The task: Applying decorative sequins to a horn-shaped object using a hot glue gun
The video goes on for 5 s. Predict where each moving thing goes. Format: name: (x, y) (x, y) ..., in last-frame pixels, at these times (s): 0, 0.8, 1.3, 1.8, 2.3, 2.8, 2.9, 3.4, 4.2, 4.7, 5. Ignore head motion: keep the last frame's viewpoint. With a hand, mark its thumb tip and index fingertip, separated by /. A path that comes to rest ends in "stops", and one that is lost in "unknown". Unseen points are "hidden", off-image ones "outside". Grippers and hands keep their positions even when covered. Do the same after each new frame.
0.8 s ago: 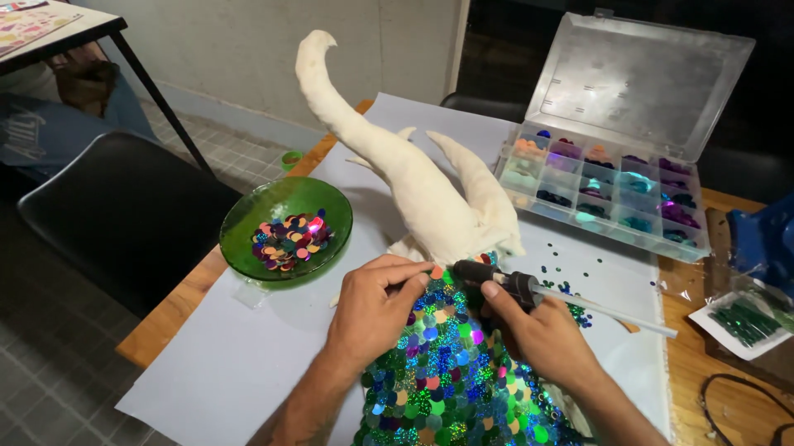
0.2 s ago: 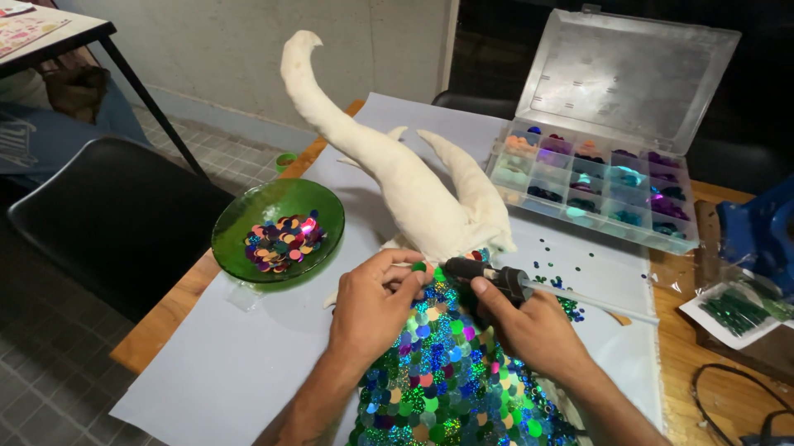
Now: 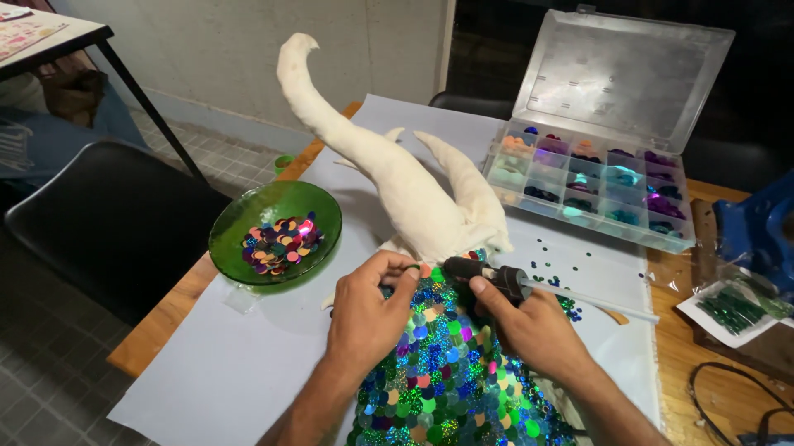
black hot glue gun: (488, 275) (497, 269) (504, 266) (480, 279) (480, 278) (470, 252) (469, 246) (467, 249) (473, 243) stops
white horned headpiece with sequined panel: (435, 260) (435, 260) (435, 260) (432, 255) (434, 254) (415, 253) stops
left hand: (411, 271)/(418, 270) (434, 278)/(405, 268) (429, 272)/(405, 268) (423, 232)/(382, 197) (435, 234)/(407, 175) (418, 215)/(398, 184) (428, 215)/(397, 187) (421, 218)/(395, 183) (422, 217)/(397, 185) (420, 216)/(394, 187) (425, 217)/(384, 189)
right hand: (475, 283)/(510, 335) (484, 276)/(494, 328) (486, 273)/(517, 333) (457, 299)/(455, 274) (457, 297)/(454, 280) (437, 279)/(458, 255) (428, 273)/(460, 245) (426, 276)/(465, 253) (437, 265)/(470, 250) (427, 270)/(475, 252) (426, 267)/(472, 244)

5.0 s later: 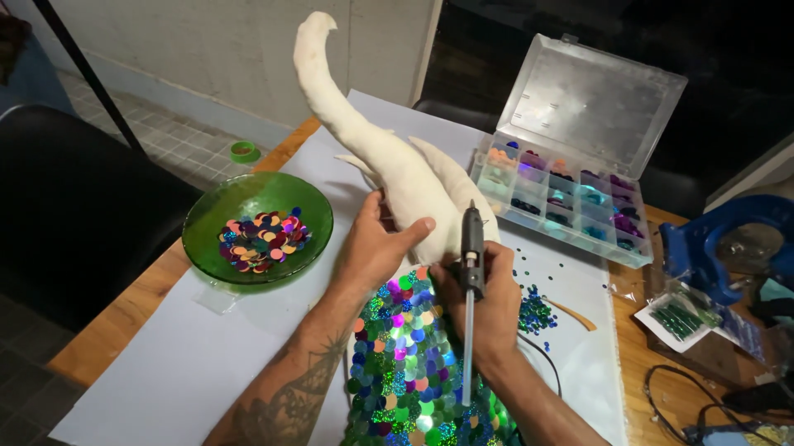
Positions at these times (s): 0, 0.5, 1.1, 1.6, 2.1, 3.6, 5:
black hot glue gun: (473, 250) (561, 260) (490, 266) (491, 259) (485, 255) (638, 242) (634, 256)
white horned headpiece with sequined panel: (419, 255) (439, 252) (439, 255) (441, 252) (438, 257) (429, 256) (429, 256)
left hand: (438, 224)/(388, 191) (451, 243)/(408, 182) (436, 229)/(392, 187) (438, 225)/(396, 183) (443, 232)/(399, 186) (269, 241)/(270, 236) (293, 242)/(294, 237)
right hand: (430, 273)/(474, 253) (519, 263)/(541, 257) (476, 281)/(479, 265) (476, 275)/(479, 261) (463, 282)/(474, 259) (587, 260)/(579, 273) (568, 269)/(597, 238)

